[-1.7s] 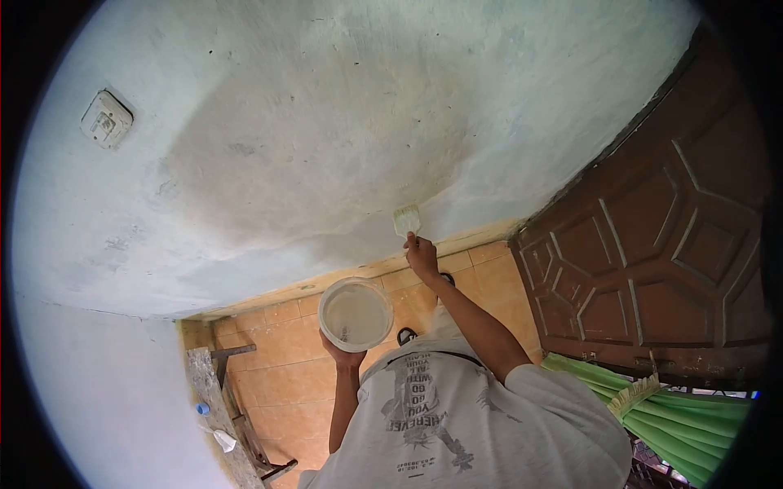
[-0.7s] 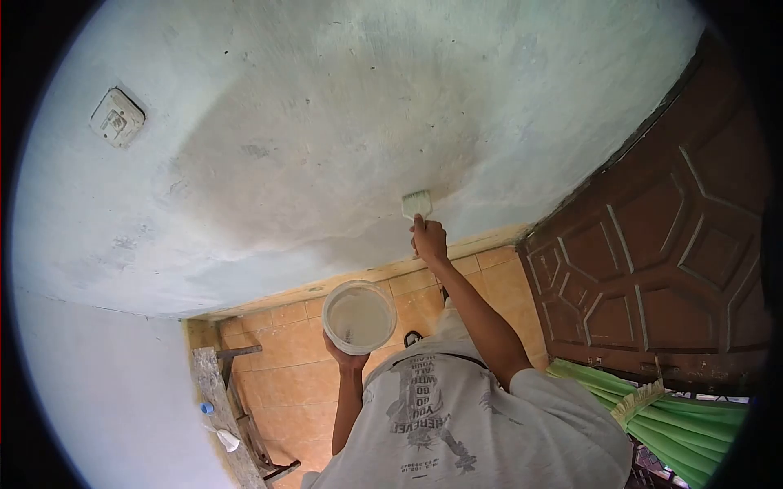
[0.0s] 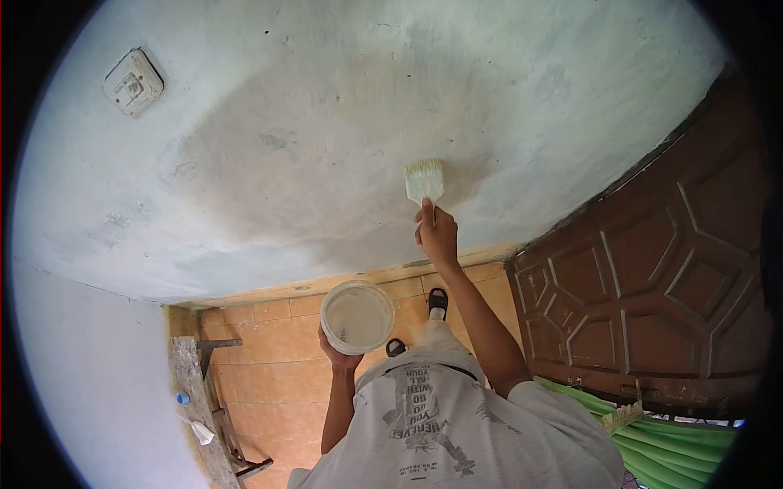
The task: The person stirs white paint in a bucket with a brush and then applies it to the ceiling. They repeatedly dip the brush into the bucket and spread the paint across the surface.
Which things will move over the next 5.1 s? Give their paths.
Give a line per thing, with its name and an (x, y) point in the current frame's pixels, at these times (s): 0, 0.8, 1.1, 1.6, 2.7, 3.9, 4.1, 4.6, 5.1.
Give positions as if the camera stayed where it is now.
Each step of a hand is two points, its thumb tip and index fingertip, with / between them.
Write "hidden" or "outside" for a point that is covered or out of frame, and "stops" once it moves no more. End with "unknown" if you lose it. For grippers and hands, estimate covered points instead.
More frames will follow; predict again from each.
white paint bucket: (357, 317) (361, 321) (360, 325) (361, 324) (361, 320) (352, 334) (352, 335) (362, 341) (402, 345)
wide paintbrush: (426, 193) (416, 240) (416, 234) (415, 230) (424, 182) (411, 238) (414, 246) (426, 274) (419, 353)
left hand: (319, 323)/(340, 304) (322, 326)/(343, 308) (322, 331)/(343, 313) (321, 331)/(343, 314) (320, 326)/(343, 308) (312, 343)/(332, 324) (313, 344)/(332, 324) (319, 338)/(342, 321) (352, 329)/(382, 306)
right hand: (425, 200)/(416, 224) (415, 244)/(414, 259) (416, 236)/(409, 253) (416, 235)/(411, 253) (425, 184)/(411, 202) (410, 242)/(407, 261) (412, 246)/(409, 263) (431, 291)/(427, 290) (438, 366)/(421, 352)

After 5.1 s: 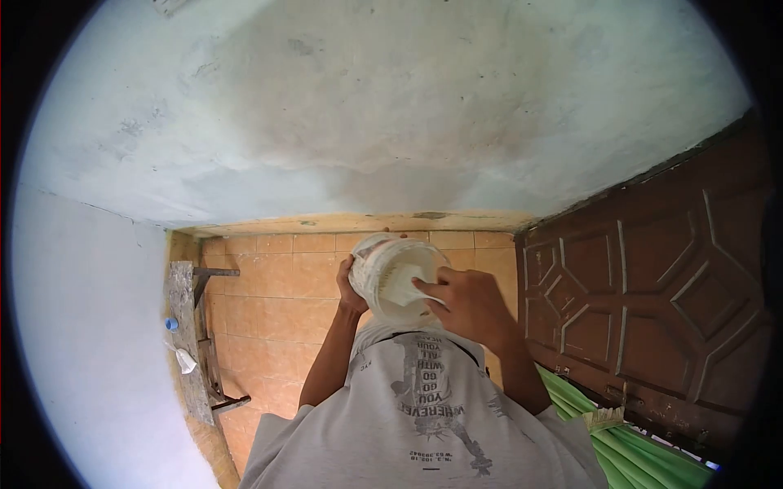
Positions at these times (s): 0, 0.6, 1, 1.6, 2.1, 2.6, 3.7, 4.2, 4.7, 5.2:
white paint bucket: (398, 280) (433, 319) (431, 335) (374, 308) (323, 299) (331, 290) (326, 243) (329, 240) (317, 234) (317, 231)
wide paintbrush: (414, 285) (450, 318) (452, 335) (380, 314) (309, 300) (305, 303) (408, 127) (407, 122) (405, 170) (406, 79)
left hand: (348, 253)/(384, 236) (397, 300)/(427, 285) (394, 318)/(423, 301) (335, 288)/(370, 275) (288, 266)/(327, 258) (295, 260)/(324, 262) (287, 239)/(317, 229) (288, 231)/(319, 223) (279, 228)/(310, 217) (280, 226)/(309, 215)
right hand: (432, 303)/(416, 284) (449, 339)/(439, 330) (460, 352)/(447, 341) (385, 334)/(371, 319) (323, 317)/(313, 302) (323, 324)/(315, 304) (402, 153)/(409, 125) (402, 146)/(411, 119) (400, 183)/(409, 163) (400, 108)/(411, 78)

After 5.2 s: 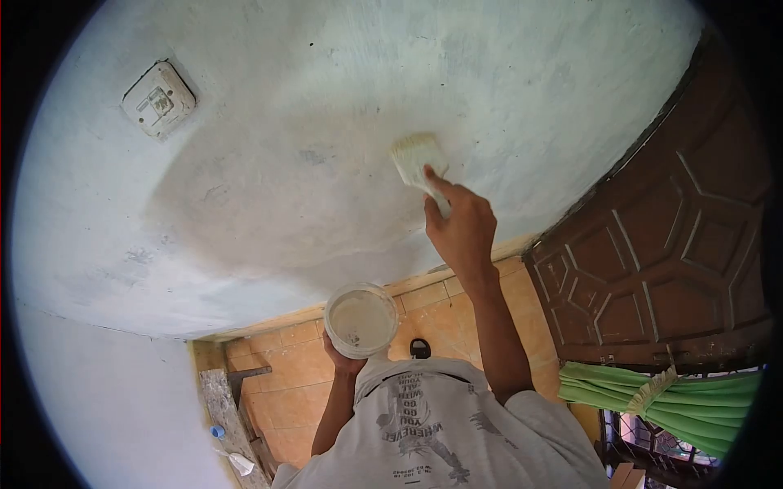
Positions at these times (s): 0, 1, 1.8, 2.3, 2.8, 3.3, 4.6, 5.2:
white paint bucket: (361, 322) (354, 323) (352, 333) (348, 339) (348, 342) (348, 344) (359, 338) (354, 341)
wide paintbrush: (426, 172) (425, 219) (424, 220) (426, 242) (426, 248) (428, 244) (432, 256) (426, 243)
left hand: (324, 326)/(348, 309) (317, 329)/(340, 311) (317, 337)/(338, 319) (313, 343)/(335, 327) unknown
right hand: (428, 201)/(429, 171) (425, 240)/(427, 217) (424, 242)/(426, 219) (424, 255)/(427, 238) (426, 263)/(428, 246) (427, 257)/(429, 240) (429, 265)/(432, 250) (428, 248)/(420, 251)

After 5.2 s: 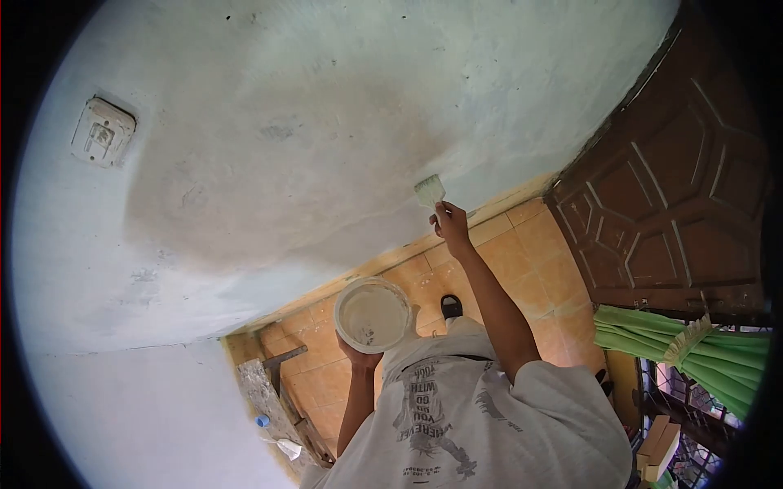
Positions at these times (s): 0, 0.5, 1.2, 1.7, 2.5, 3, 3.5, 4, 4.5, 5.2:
wide paintbrush: (434, 198) (441, 202) (439, 197) (442, 207) (439, 210) (426, 152) (440, 200) (422, 161) (442, 203) (428, 173)
right hand: (437, 203)/(429, 207) (443, 204)/(436, 213) (441, 201)/(437, 214) (443, 211)/(445, 223) (439, 212)/(440, 224) (428, 171)/(425, 188) (440, 203)/(438, 218) (428, 173)/(428, 193) (443, 204)/(442, 223) (429, 185)/(431, 203)

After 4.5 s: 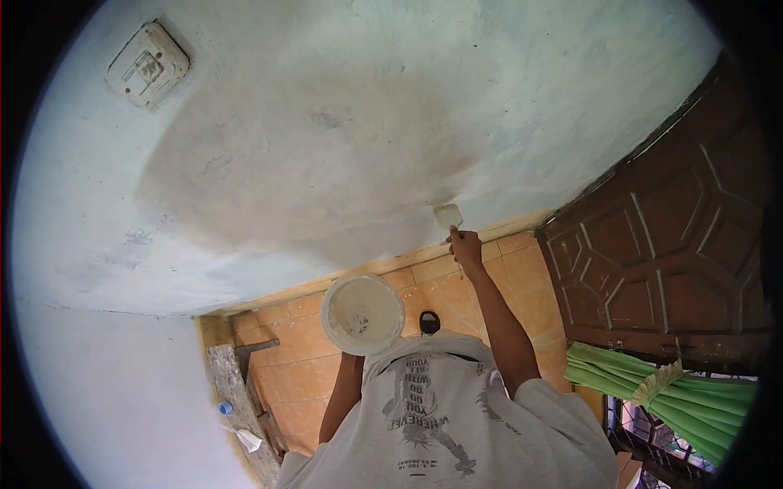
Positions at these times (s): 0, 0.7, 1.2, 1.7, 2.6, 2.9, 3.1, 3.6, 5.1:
wide paintbrush: (450, 221) (447, 191) (466, 173) (442, 187) (445, 197) (444, 197) (448, 217) (454, 183) (447, 208)
right hand: (452, 223)/(447, 241) (447, 202)/(443, 220) (466, 199)/(469, 177) (441, 211)/(443, 184) (445, 211)/(446, 191) (446, 213)/(448, 194) (448, 230)/(451, 213) (454, 208)/(458, 186) (447, 224)/(449, 209)

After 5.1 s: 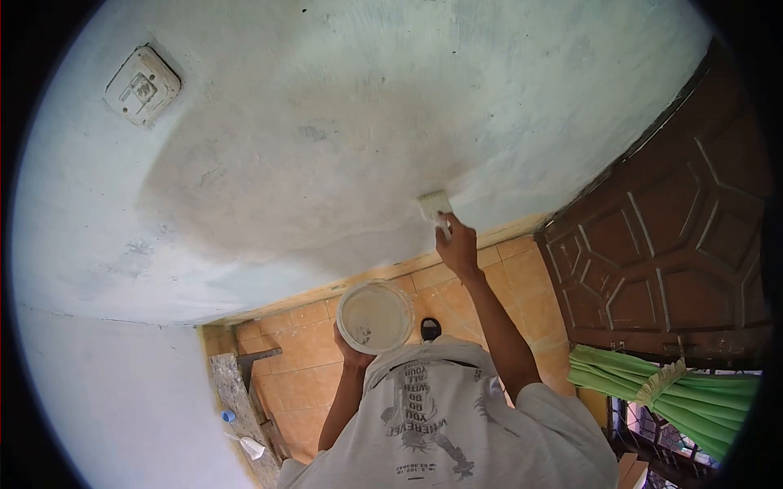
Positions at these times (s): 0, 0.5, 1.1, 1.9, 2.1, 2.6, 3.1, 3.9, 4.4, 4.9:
white paint bucket: (374, 317) (369, 311) (368, 309) (366, 312) (367, 312) (363, 316) (372, 319) (350, 324) (337, 327) (338, 324)
wide paintbrush: (439, 214) (439, 206) (438, 155) (438, 220) (437, 224) (432, 240) (399, 197) (404, 217) (394, 198) (396, 174)
right hand: (439, 230)/(441, 215) (439, 224)/(442, 207) (443, 183)/(445, 159) (438, 235)/(440, 219) (437, 238)/(440, 222) (434, 250)/(437, 237) (403, 220)/(405, 201) (404, 232)/(406, 217) (391, 211)/(397, 193) (396, 206)/(401, 183)

